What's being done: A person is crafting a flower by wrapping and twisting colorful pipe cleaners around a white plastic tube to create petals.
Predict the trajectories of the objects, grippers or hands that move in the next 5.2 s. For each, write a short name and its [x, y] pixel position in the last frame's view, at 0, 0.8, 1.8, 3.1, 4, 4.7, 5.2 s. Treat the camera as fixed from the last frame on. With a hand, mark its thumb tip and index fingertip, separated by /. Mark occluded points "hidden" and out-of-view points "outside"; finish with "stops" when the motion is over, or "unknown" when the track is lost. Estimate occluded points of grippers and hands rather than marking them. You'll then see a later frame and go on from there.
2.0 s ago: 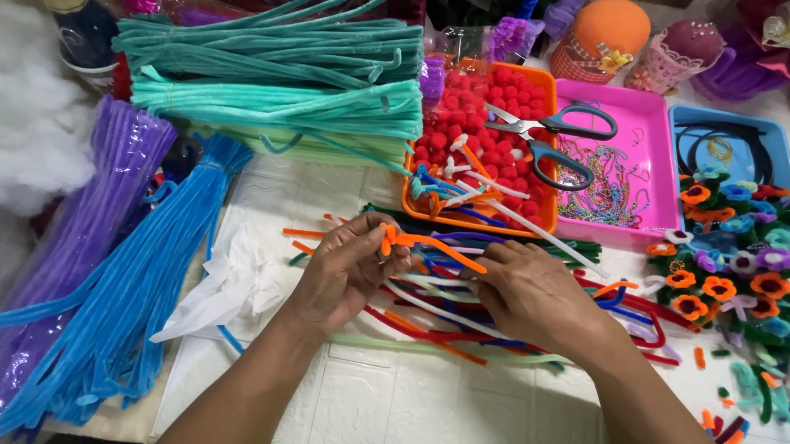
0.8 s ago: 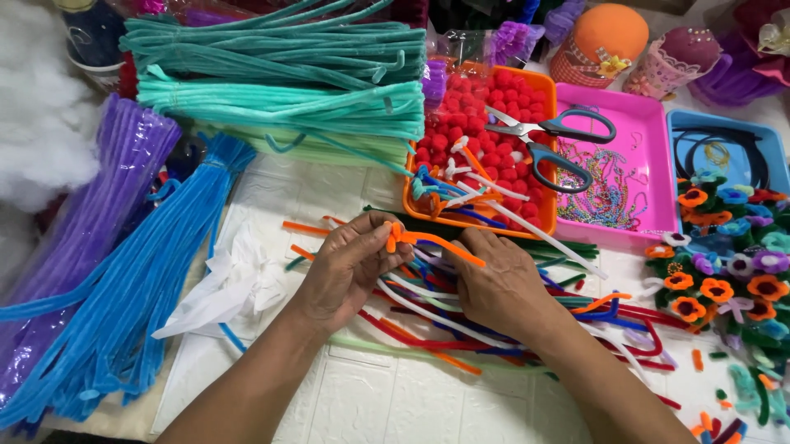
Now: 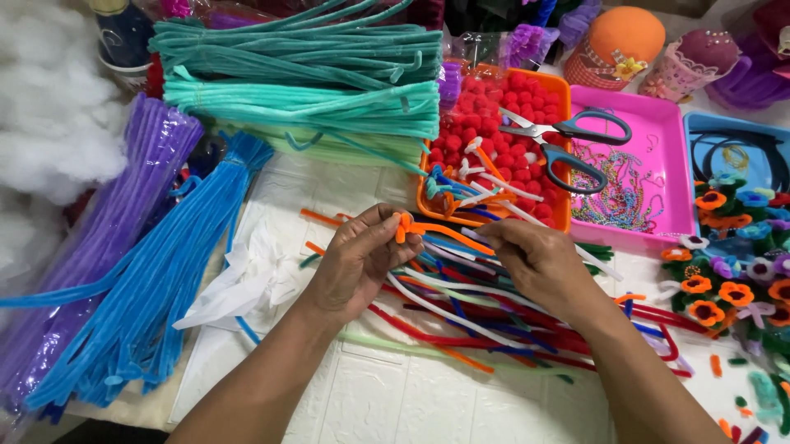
orange pipe cleaner flower: [417, 228] [403, 218] [410, 221] [447, 220] hidden [500, 189] [501, 203]
white pipe cleaner: [459, 286] [459, 286] [466, 274] [541, 213] [538, 177] [531, 162] [541, 185]
left hand: [396, 218]/[407, 217] [377, 210]/[390, 208] [386, 211]/[400, 209] [433, 221]/[464, 195] [500, 178]/[500, 178] [497, 161]/[505, 148] [508, 175]/[518, 174]
right hand: [495, 241]/[481, 233] [510, 236]/[505, 227] [499, 290]/[503, 290] [615, 213]/[605, 201] [549, 195]/[552, 200] [532, 192]/[523, 191] [535, 207]/[539, 226]

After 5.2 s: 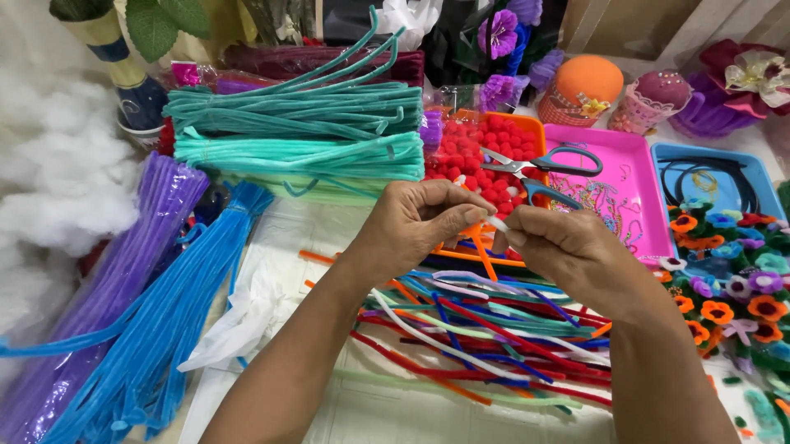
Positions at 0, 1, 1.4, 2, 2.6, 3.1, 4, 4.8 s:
orange pipe cleaner flower: [476, 238] [468, 258] [477, 235] [472, 248] [459, 252] [469, 254] stops
white pipe cleaner: [499, 224] [502, 236] [496, 217] [494, 231] [490, 237] [492, 234] [489, 229] [490, 209]
left hand: [480, 213]/[490, 211] [491, 235]/[468, 246] [480, 205]/[478, 222] [485, 223]/[482, 230] [476, 227]/[486, 225] [486, 226]/[485, 237] [481, 220]/[485, 230] [486, 211]/[491, 197]
right hand: [510, 240]/[515, 258] [517, 241]/[514, 241] [514, 229]/[508, 226] [503, 242]/[514, 259] [507, 248]/[504, 254] [501, 241]/[507, 248] [495, 237]/[519, 257] [516, 218]/[500, 223]

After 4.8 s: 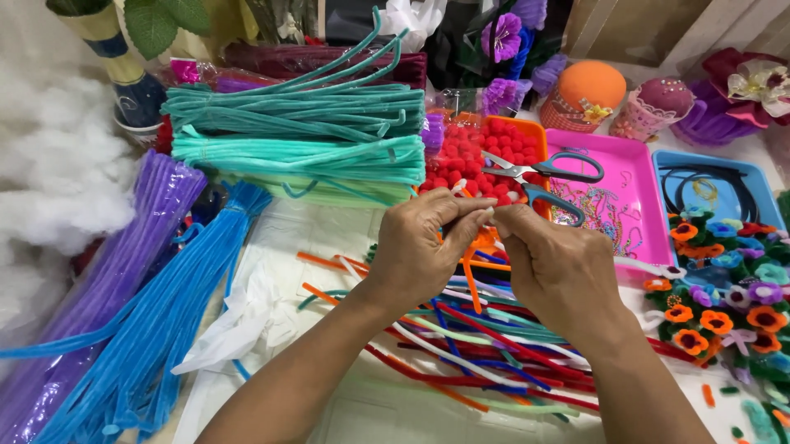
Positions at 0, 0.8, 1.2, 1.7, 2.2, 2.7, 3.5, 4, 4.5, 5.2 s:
orange pipe cleaner flower: [470, 259] [482, 245] [488, 236] [472, 261] [479, 259] [486, 215] [495, 218] [485, 216] [488, 224] [492, 211]
white pipe cleaner: [491, 215] [495, 211] [498, 208] [496, 235] [499, 232] [516, 210] [510, 198] [507, 223] [504, 248] [526, 220]
left hand: [487, 217]/[492, 202] [490, 216]/[499, 202] [493, 210]/[502, 195] [489, 226]/[497, 225] [493, 227]/[497, 228] [475, 201]/[485, 183] [492, 204]/[503, 193] [485, 210]/[489, 195] [488, 215]/[489, 201] [494, 211]/[495, 193]
right hand: [517, 223]/[501, 228] [510, 228]/[502, 224] [512, 222]/[502, 231] [506, 231]/[496, 239] [507, 230]/[502, 247] [525, 220]/[519, 245] [521, 213]/[502, 218] [520, 220]/[497, 219] [517, 215]/[492, 203] [509, 215]/[509, 210]

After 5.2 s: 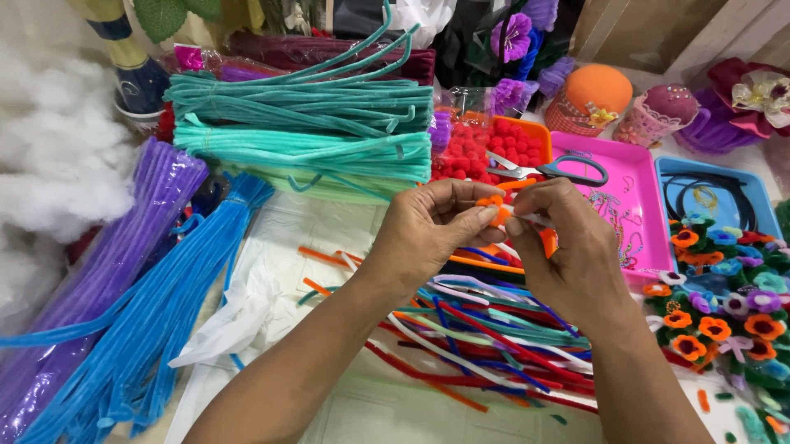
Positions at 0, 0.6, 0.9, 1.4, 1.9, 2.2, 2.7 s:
orange pipe cleaner flower: [497, 210] [503, 217] [501, 214] [501, 229] [506, 231] [512, 233] [502, 232]
white pipe cleaner: [531, 220] [505, 244] [520, 234] [515, 232] [505, 230] [508, 232] [515, 236]
left hand: [499, 210]/[500, 192] [502, 235]/[508, 216] [502, 217]/[503, 200] [497, 229]/[510, 217] [492, 217]/[523, 216] [505, 240]/[526, 217] [495, 237]/[509, 220]
right hand: [514, 214]/[515, 209] [520, 223]/[516, 230] [542, 206]/[526, 201] [520, 230]/[519, 254] [523, 234]/[518, 265] [521, 225]/[511, 253] [525, 233]/[505, 254]

